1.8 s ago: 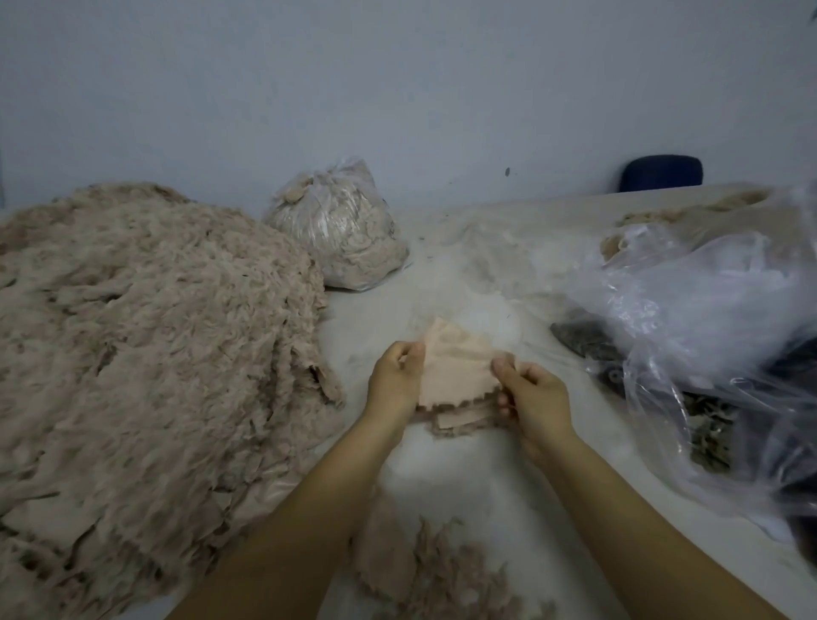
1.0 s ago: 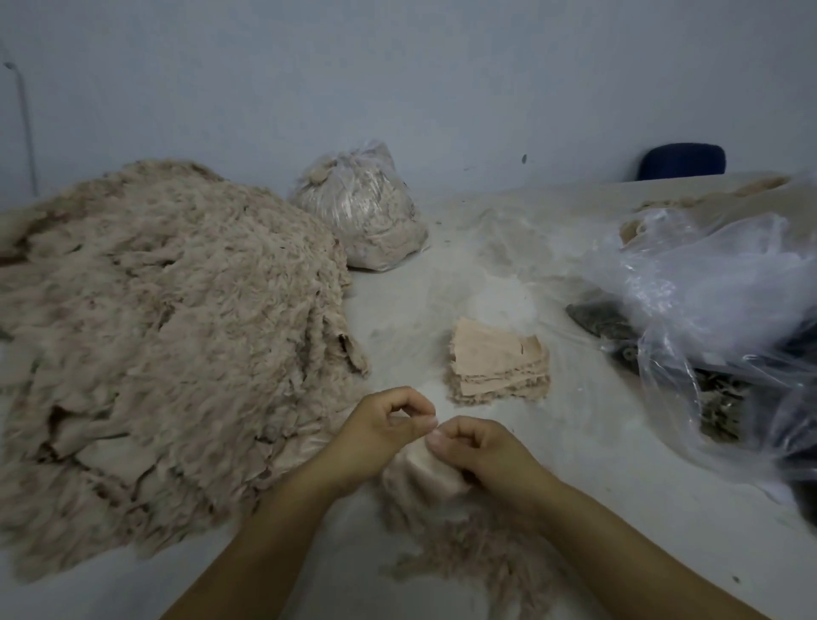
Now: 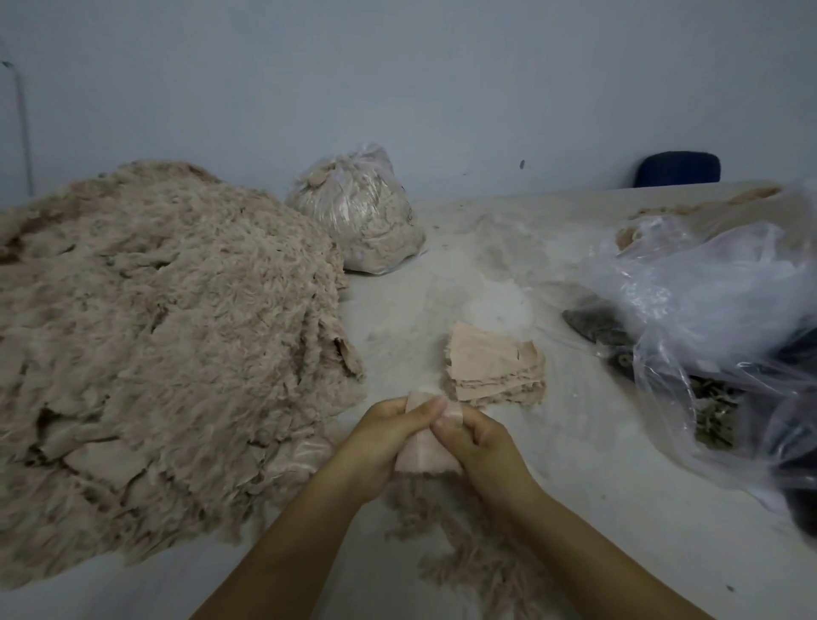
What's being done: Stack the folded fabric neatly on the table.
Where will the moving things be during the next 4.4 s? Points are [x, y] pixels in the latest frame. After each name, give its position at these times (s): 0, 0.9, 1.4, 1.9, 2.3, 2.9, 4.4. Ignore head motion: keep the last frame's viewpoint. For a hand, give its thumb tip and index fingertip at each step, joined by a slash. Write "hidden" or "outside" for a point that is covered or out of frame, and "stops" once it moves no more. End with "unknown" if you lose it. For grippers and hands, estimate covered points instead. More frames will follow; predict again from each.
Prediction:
beige fabric piece: [429, 441] [394, 398] [406, 409] [435, 455] [445, 399] [487, 352] [482, 355]
large beige furry fabric sheet: [181, 345] [181, 345] [181, 345] [181, 345] [181, 345] [181, 345] [195, 333]
left hand: [443, 397]/[460, 413] [397, 378]/[408, 377] [401, 383]/[404, 379] [419, 380]/[408, 408] [446, 387]/[455, 401] [453, 359]/[435, 338] [351, 407]/[366, 371]
right hand: [433, 415]/[425, 427] [428, 462]/[433, 440] [446, 500]/[458, 504] [438, 429]/[441, 428] [455, 378]/[470, 386] [525, 361]/[530, 338] [393, 429]/[387, 444]

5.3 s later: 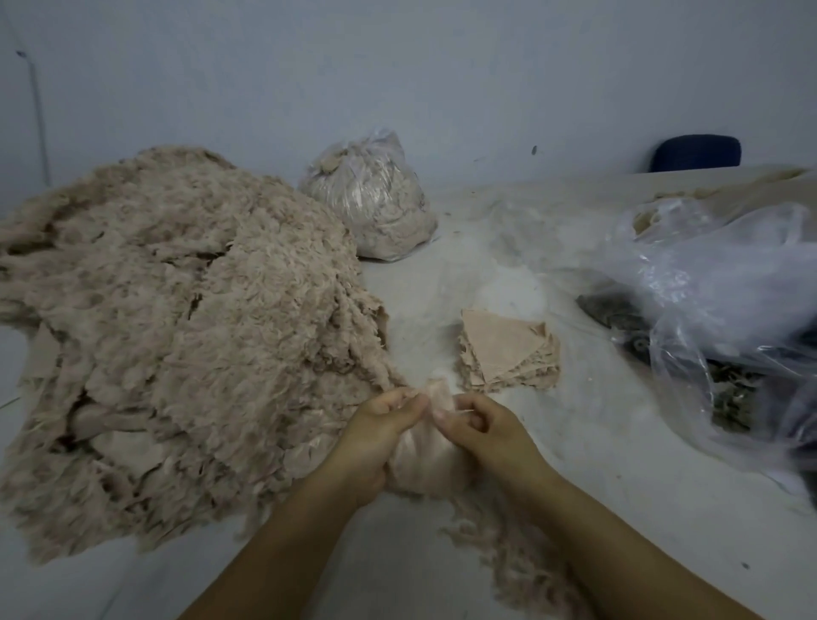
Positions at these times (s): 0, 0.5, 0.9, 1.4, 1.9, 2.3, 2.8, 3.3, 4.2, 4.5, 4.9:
beige fabric piece: [429, 450] [402, 404] [431, 425] [455, 399] [496, 338] [506, 337] stops
beige fabric piece: hidden hidden hidden hidden hidden [354, 451] [354, 451] [387, 457] [488, 508] [492, 485] [477, 422]
left hand: [422, 396]/[434, 404] [389, 352]/[405, 357] [397, 376]/[400, 412] [441, 363]/[432, 352] [422, 355]/[428, 345] [336, 375]/[360, 339] [352, 405]/[367, 370] [386, 420]/[398, 410] [357, 420]/[369, 412] [476, 452]/[465, 396] [481, 397]/[475, 391]
right hand: [431, 409]/[437, 413] [466, 384]/[443, 418] [456, 388]/[455, 413] [457, 342]/[468, 364] [514, 330]/[516, 327] [375, 383]/[382, 387] [480, 416]/[495, 445] [470, 404]/[475, 382] [520, 488]/[528, 494] [498, 447]/[489, 413] [473, 395]/[468, 389]

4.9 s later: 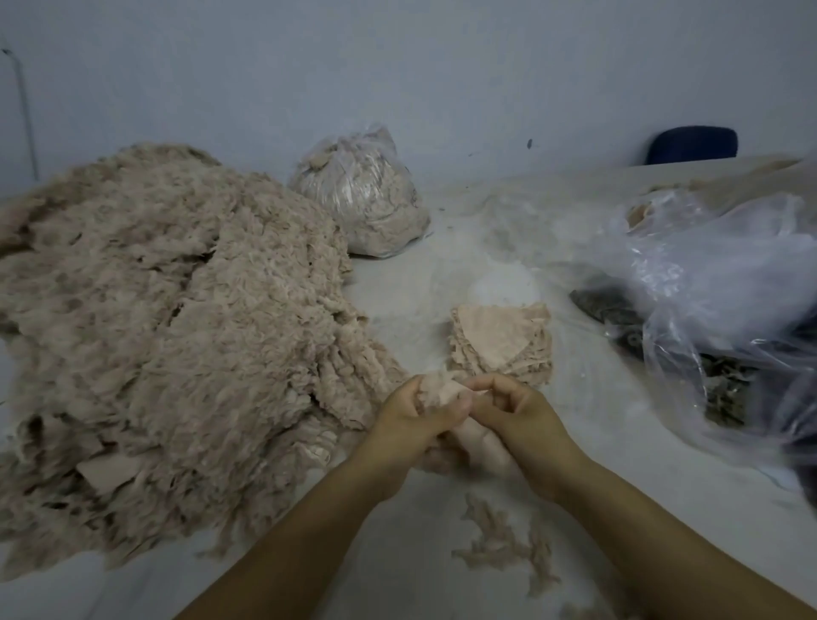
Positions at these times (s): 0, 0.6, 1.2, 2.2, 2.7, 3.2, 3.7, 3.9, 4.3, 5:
beige fabric piece: [465, 422] [460, 383] [493, 321] [497, 327] stops
beige fabric piece: hidden hidden hidden [405, 420] [453, 382] [467, 379] [461, 386] [460, 409] [447, 413] [455, 382]
beige fabric piece: hidden hidden hidden hidden hidden hidden hidden hidden [478, 483] [440, 452]
left hand: [470, 396]/[464, 390] [432, 340]/[449, 352] [401, 341]/[415, 342] [354, 420]/[366, 414] [394, 417]/[383, 437] [417, 410]/[404, 432] [471, 423]/[470, 402] [443, 422]/[438, 386] [428, 394]/[423, 377] [447, 371]/[467, 394]
right hand: [462, 394]/[456, 389] [469, 367]/[478, 365] [477, 336]/[481, 332] [403, 377]/[427, 400] [469, 354]/[471, 374] [493, 368]/[488, 341] [471, 369]/[448, 352] [491, 343]/[447, 384] [455, 378]/[445, 397] [470, 339]/[456, 368]

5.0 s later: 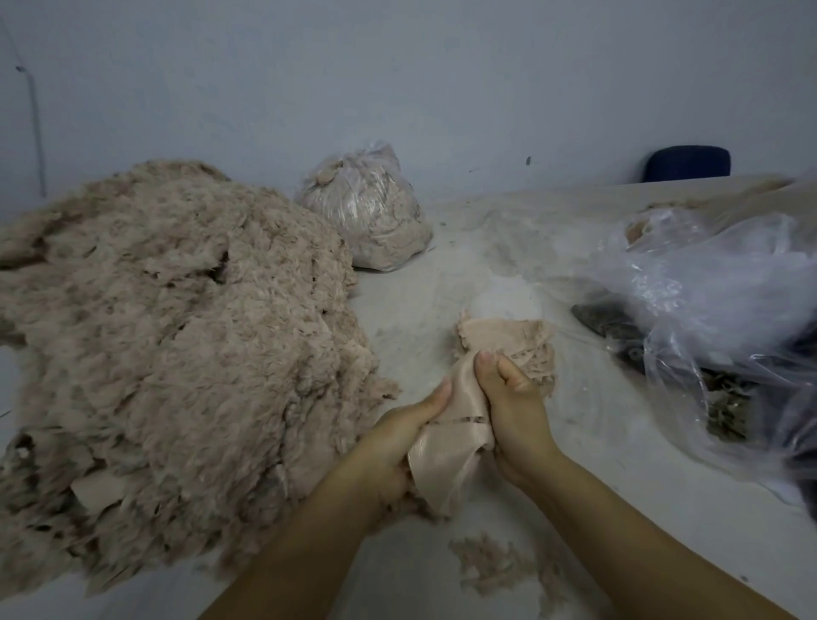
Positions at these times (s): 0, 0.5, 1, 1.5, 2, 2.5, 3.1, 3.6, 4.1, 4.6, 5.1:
beige fabric piece: [462, 394] [474, 407] [466, 417] [465, 427] [441, 397] [486, 333] [488, 344] [488, 344] hidden hidden hidden
beige fabric piece: [447, 463] [451, 464] [441, 496] [441, 496] [441, 496] [441, 496] [452, 453] [444, 423] [471, 357] [494, 337] [494, 337]
left hand: [453, 383]/[472, 405] [429, 386]/[440, 415] [481, 380]/[477, 377] [463, 385]/[471, 387] [431, 349]/[450, 362] [455, 300]/[461, 328] [445, 421]/[441, 429] [412, 366]/[411, 380] [449, 300]/[446, 325] [408, 392]/[404, 400] [350, 431]/[354, 434]
right hand: [476, 351]/[462, 379] [508, 376]/[504, 407] [484, 337]/[458, 374] [475, 359]/[462, 391] [506, 373]/[495, 396] [509, 299]/[533, 297] [470, 422]/[481, 432] [474, 385]/[482, 419] [488, 347]/[471, 349] [489, 392]/[500, 401] [429, 445]/[436, 450]

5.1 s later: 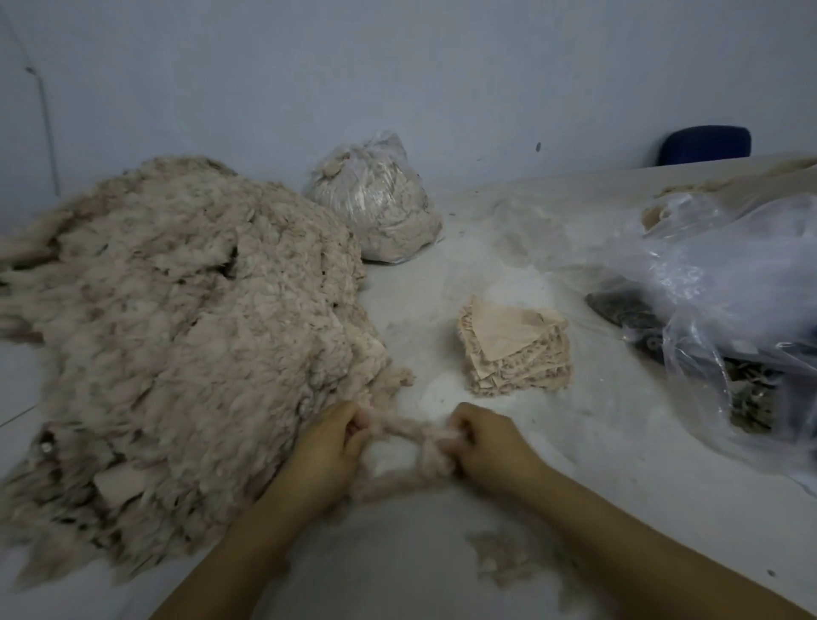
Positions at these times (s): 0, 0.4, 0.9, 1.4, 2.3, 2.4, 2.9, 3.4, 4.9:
beige fabric piece: hidden hidden [418, 421] [433, 441] [460, 396] [461, 413] [420, 412] [457, 406] [507, 320]
left hand: [364, 424]/[368, 427] [385, 456]/[375, 441] [352, 444]/[353, 420] [425, 453]/[421, 381] [483, 421]/[456, 357] [463, 391]/[461, 375] [424, 374]/[433, 386] [442, 362]/[439, 375] [403, 360]/[393, 382]
right hand: [444, 437]/[451, 442] [424, 471]/[470, 488] [461, 402]/[479, 414] [461, 455]/[442, 438] [467, 399]/[448, 388] [463, 390]/[446, 392] [436, 398]/[444, 381] [475, 355]/[463, 377] [428, 385]/[429, 393]

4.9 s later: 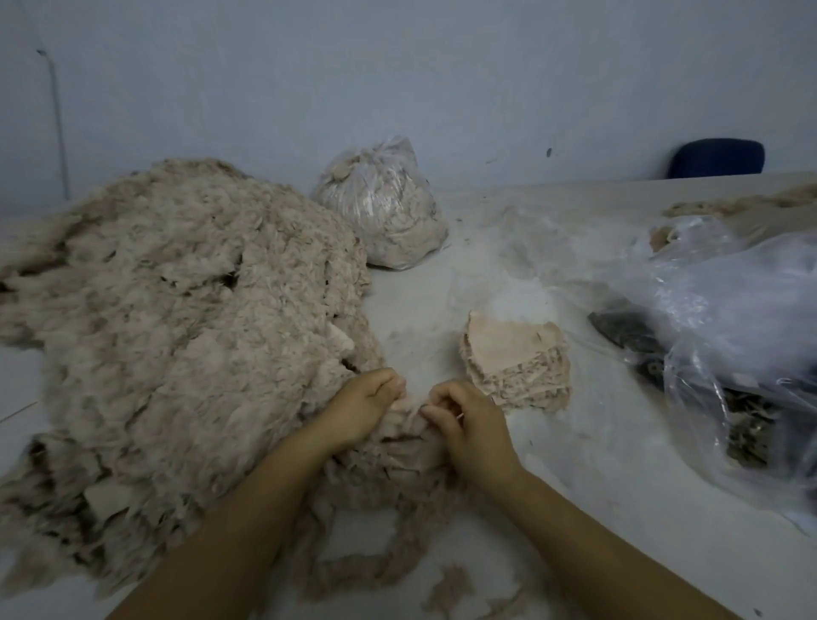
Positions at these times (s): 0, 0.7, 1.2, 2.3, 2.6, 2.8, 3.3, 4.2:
beige fabric piece: [406, 422] [478, 396] [486, 410] [488, 327] [513, 343] stops
beige fabric piece: hidden [425, 467] [425, 467] [425, 467] [425, 467] [433, 467] [424, 443] [475, 419]
left hand: [403, 377]/[393, 399] [467, 399]/[464, 399] [441, 380]/[430, 405] [449, 305]/[456, 322] [416, 381]/[432, 380] [396, 435]/[403, 431] [416, 394]/[405, 405] [456, 378]/[478, 393]
right hand: [427, 403]/[428, 413] [503, 375]/[485, 375] [505, 376]/[489, 380] [528, 301]/[531, 328] [552, 337]/[563, 346] [428, 421]/[451, 453] [423, 408]/[432, 416] [468, 398]/[457, 368]

